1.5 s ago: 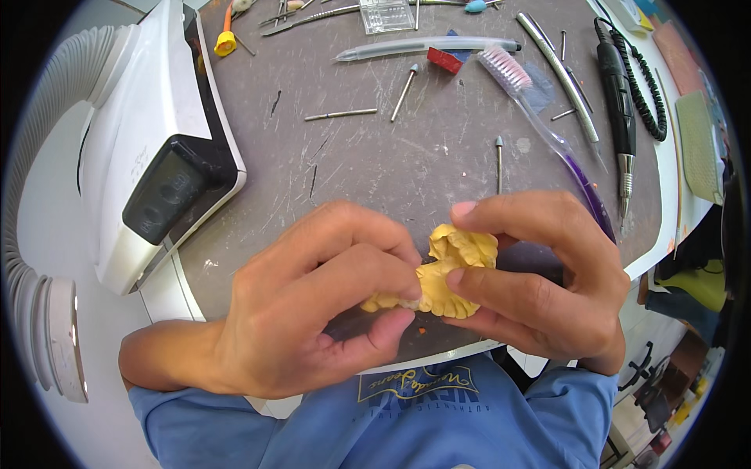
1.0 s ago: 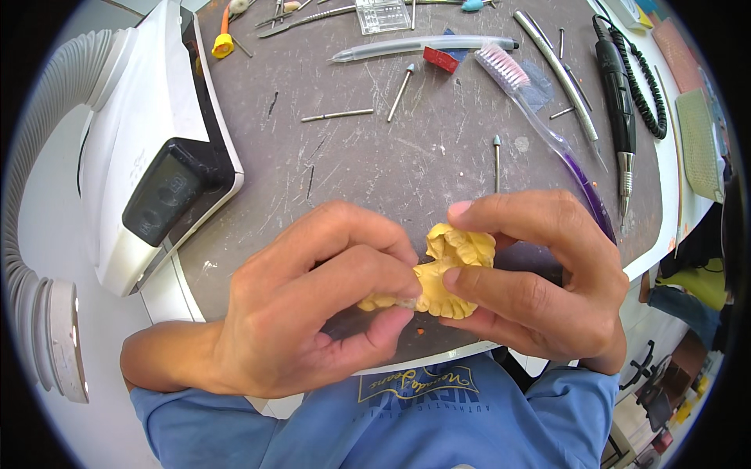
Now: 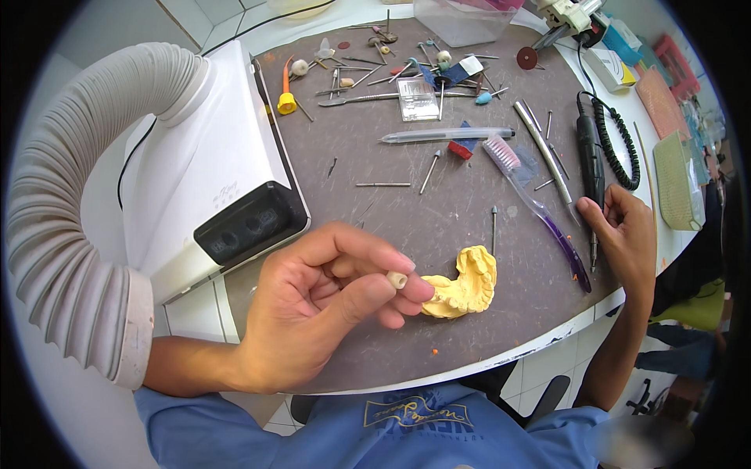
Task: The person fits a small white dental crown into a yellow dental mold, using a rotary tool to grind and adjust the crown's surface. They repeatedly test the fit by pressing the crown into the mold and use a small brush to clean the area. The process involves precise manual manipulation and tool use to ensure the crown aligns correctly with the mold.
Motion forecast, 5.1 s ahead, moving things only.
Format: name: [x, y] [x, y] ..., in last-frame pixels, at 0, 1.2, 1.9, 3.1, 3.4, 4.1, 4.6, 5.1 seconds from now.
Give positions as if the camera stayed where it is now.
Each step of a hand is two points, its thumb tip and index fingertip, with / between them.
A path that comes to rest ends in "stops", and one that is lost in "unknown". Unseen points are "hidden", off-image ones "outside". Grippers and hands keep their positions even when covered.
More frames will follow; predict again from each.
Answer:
small white dental crown: [397, 280] [403, 267] stops
black rotary tool handpiece: [590, 170] [532, 297] [530, 299] [534, 305] [538, 307] [532, 301] [529, 305] [535, 302]
right hand: [582, 200]/[612, 226] [443, 315]/[463, 279] [437, 312]/[445, 279] [441, 307]/[445, 277] [447, 311]/[452, 282] [436, 315]/[444, 279] [433, 314]/[445, 283] [442, 302]/[442, 274]

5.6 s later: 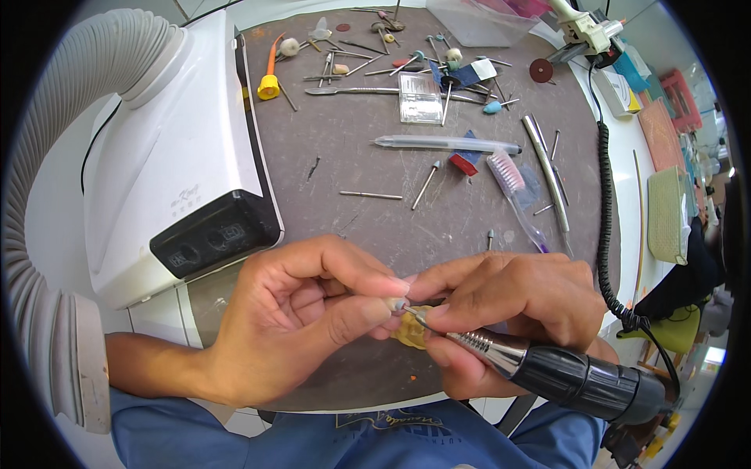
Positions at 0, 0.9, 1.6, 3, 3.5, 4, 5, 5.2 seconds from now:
small white dental crown: [395, 305] [395, 303] hidden hidden [459, 214] [505, 207] [587, 195] [564, 208]
yellow dental mold: [412, 331] [412, 331] [412, 331] [412, 331] [412, 331] [412, 331] [473, 228] [471, 223]
black rotary tool handpiece: [552, 371] [541, 380] [696, 244] [614, 219] stops
purple toothbrush with pink bristles: [528, 225] [528, 225] [528, 225] [538, 282] [547, 218] [529, 274] [486, 199] [486, 199]
left hand: [383, 312]/[390, 289] [378, 308]/[386, 286] [326, 325]/[365, 300] [446, 221]/[441, 207] [456, 223]/[459, 196] [480, 252]/[461, 166] [457, 277]/[454, 179] [457, 271]/[458, 176]
right hand: [426, 343]/[439, 316] [426, 344]/[441, 320] [666, 225]/[655, 227] [555, 314]/[563, 275] [556, 269]/[562, 229] [486, 250]/[477, 218] [587, 202]/[579, 167] [548, 242]/[544, 215]

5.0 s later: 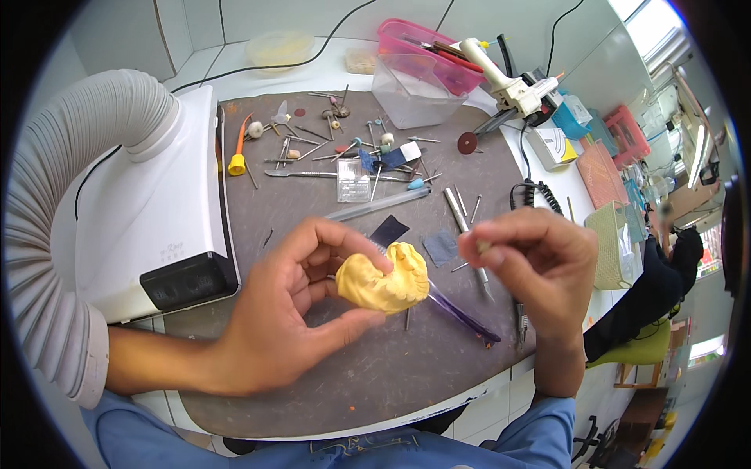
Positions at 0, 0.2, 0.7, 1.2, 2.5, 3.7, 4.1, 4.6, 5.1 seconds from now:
small white dental crown: [483, 247] [462, 261] [405, 292] [403, 298] [394, 296] [385, 291] [384, 294] [381, 292] [376, 280]
yellow dental mold: [383, 281] [381, 278] [388, 297] [389, 302] [387, 299] [379, 296] [376, 299] [383, 298] [391, 282]
left hand: [376, 319]/[370, 246] [376, 315]/[375, 243] [383, 336]/[389, 258] [385, 345]/[393, 264] [381, 331]/[381, 251] [369, 329]/[366, 252] [372, 337]/[371, 264] [373, 335]/[357, 262] [367, 313]/[353, 228]
right hand: [485, 253]/[474, 226] [447, 288]/[437, 268] [418, 298]/[413, 280] [416, 303]/[409, 286] [410, 294]/[408, 287] [417, 303]/[406, 279] [418, 309]/[401, 290] [419, 311]/[420, 262] [424, 298]/[403, 231]

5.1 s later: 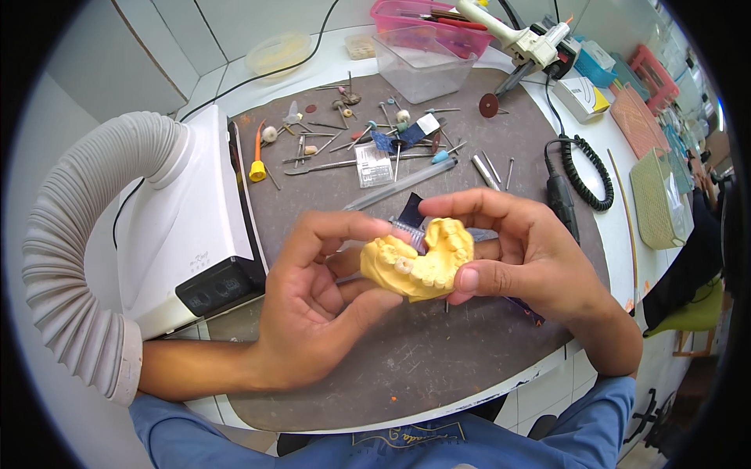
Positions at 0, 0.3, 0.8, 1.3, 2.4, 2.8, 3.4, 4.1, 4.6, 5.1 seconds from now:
small white dental crown: [404, 266] [405, 263] [403, 276] [398, 279] hidden hidden [414, 282] hidden hidden hidden
yellow dental mold: [420, 267] [432, 266] [425, 282] [406, 290] [420, 308] [419, 309] [420, 307] [419, 311] [418, 314] [404, 309]
left hand: [397, 302]/[372, 215] [391, 278]/[389, 206] [395, 285]/[400, 225] [393, 274]/[393, 229] [404, 290]/[411, 287] [405, 291]/[408, 284] [401, 286]/[399, 284] [405, 294]/[404, 285] [407, 298]/[407, 285] [409, 298]/[401, 287]
right hand: [453, 282]/[432, 210] [438, 324]/[457, 214] [429, 344]/[456, 267] [431, 335]/[433, 286] [438, 371]/[443, 249] [438, 368]/[443, 249] [438, 366]/[441, 246] [435, 366]/[439, 253] [432, 369]/[433, 256] [415, 356]/[428, 253]

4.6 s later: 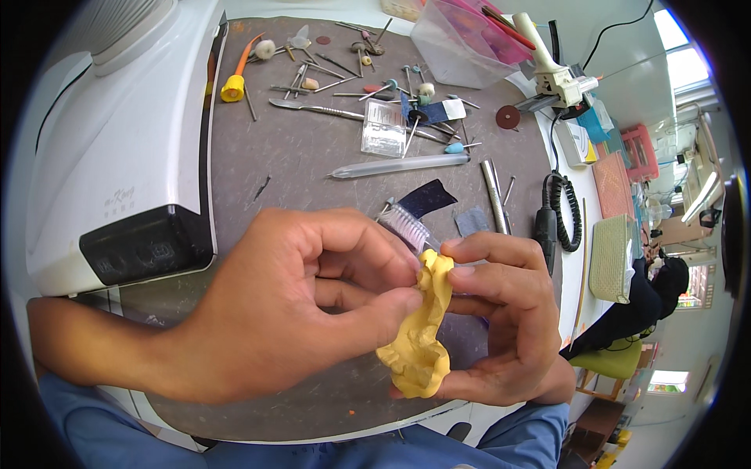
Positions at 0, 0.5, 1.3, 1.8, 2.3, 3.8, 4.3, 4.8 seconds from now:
small white dental crown: hidden hidden hidden [331, 301] [347, 319] [352, 339] stops
yellow dental mold: [420, 328] [421, 327] [385, 354] [389, 359] stops
black rotary tool handpiece: [546, 234] [546, 234] [546, 234] [545, 251] [637, 263] [524, 403] [522, 404] [529, 410]
left hand: [406, 306]/[402, 287] [411, 307]/[397, 289] [304, 292]/[329, 281] [324, 307]/[332, 280] [332, 318]/[339, 299] [334, 337]/[345, 326] [335, 341]/[344, 332] [336, 341]/[343, 332]
right hand: [399, 381]/[453, 263] [397, 373]/[450, 259] [399, 401]/[405, 300] [518, 255]/[553, 262] [630, 275]/[604, 282] [381, 380]/[406, 348] [377, 382]/[401, 354] [387, 390]/[416, 361]

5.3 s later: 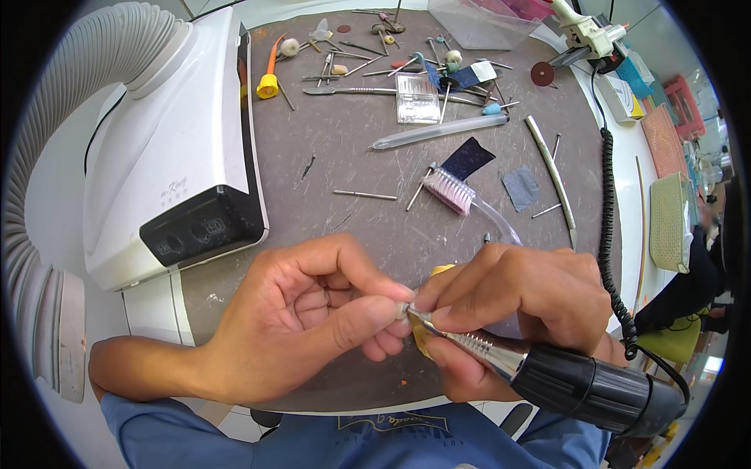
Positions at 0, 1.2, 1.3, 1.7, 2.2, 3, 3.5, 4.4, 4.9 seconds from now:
small white dental crown: [401, 310] [431, 291] [449, 268] [513, 179] [509, 249] [465, 273] [464, 269] [456, 275] [454, 258]
yellow dental mold: [424, 328] [424, 328] [424, 328] [424, 328] [465, 278] [455, 279] [457, 274] [453, 280] [454, 270]
black rotary tool handpiece: [562, 378] [609, 187] stops
left hand: [386, 309]/[392, 297] [428, 300]/[401, 290] [455, 291]/[430, 280] [404, 297]/[476, 266] [442, 304]/[454, 216] [432, 309]/[455, 222] [438, 305]/[450, 214] [435, 321]/[453, 229] [438, 289]/[434, 194]
right hand: [426, 350]/[452, 319] [495, 299]/[516, 266] [470, 295]/[488, 268] [532, 179]/[528, 166] [520, 254]/[504, 222] [477, 279]/[482, 259] [479, 262]/[478, 253] [465, 284]/[471, 279] [471, 275]/[470, 243]

